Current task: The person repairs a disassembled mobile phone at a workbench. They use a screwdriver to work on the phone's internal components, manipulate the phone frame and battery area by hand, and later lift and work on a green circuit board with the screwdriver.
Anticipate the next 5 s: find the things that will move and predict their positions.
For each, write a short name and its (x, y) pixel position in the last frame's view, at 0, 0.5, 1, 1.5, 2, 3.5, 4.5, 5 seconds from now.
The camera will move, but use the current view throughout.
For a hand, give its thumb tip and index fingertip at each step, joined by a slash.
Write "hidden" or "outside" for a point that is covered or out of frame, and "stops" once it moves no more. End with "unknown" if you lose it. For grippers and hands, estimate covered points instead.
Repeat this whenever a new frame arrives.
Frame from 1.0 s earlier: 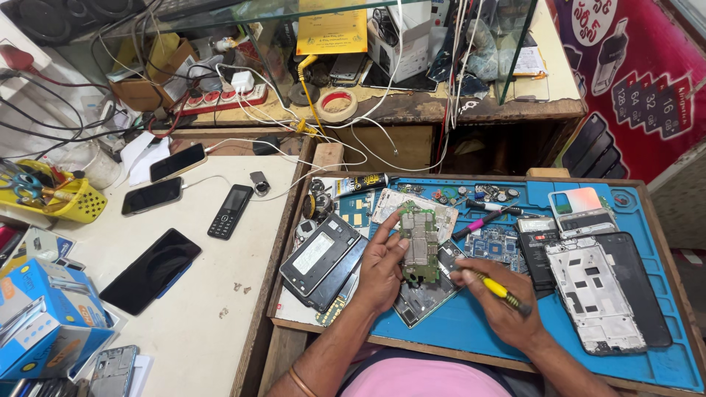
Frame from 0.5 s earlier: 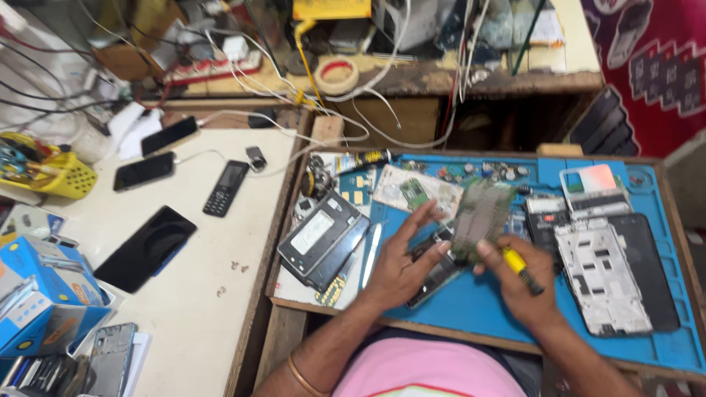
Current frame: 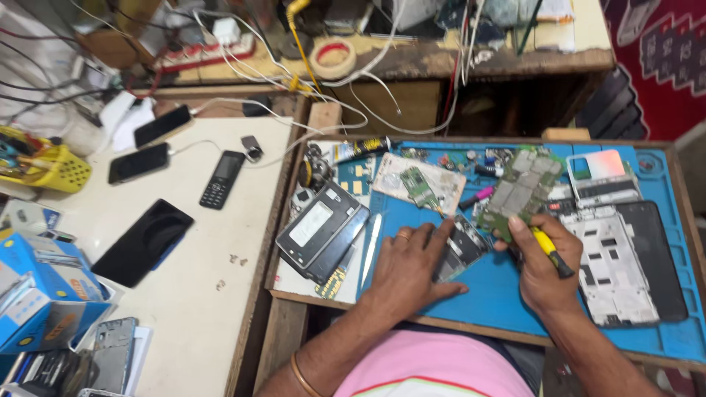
large green circuit board: (522, 192) (517, 191) (510, 198) (507, 193) (502, 193) (436, 202) (442, 205) (436, 202)
yellow and black screwdriver: (546, 245) (543, 245) (540, 248) (535, 242) (532, 242) (511, 257) (488, 263) (478, 266)
dark opened phone chassis: (455, 251) (427, 249) (396, 245) (394, 244) (385, 230) stops
pale rose-gold phone casing: (419, 183) (419, 183) (419, 183) (427, 169) (432, 173) stops
left hand: (461, 293)/(446, 217) (439, 273)/(419, 205) (408, 256)/(390, 227) (435, 223)/(424, 200) (453, 248)/(453, 228) (427, 217)/(433, 208) (435, 230)/(434, 206) (427, 223)/(429, 203)
right hand: (515, 224)/(509, 223) (511, 225)/(505, 222) (507, 227)/(500, 226) (503, 223)/(496, 221) (500, 224)/(492, 225) (485, 245)/(476, 227) (469, 260)/(469, 239) (461, 264)/(458, 246)

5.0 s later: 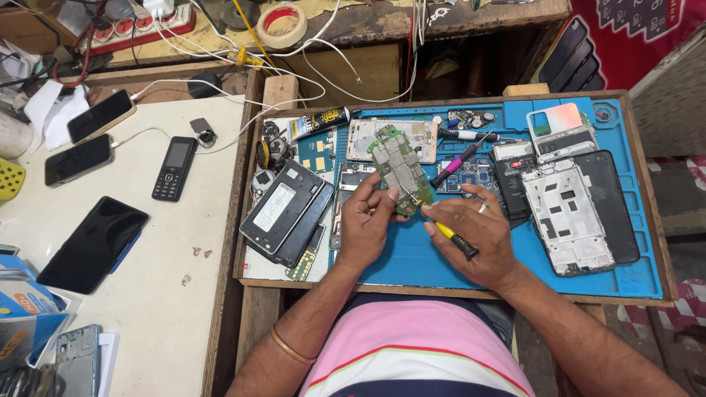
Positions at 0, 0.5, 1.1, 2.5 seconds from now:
yellow and black screwdriver: (445, 229) (466, 213) (481, 198) (458, 223)
right hand: (429, 229)/(425, 212) (447, 211)/(439, 200) (464, 193)/(455, 193) (442, 219)/(438, 208)

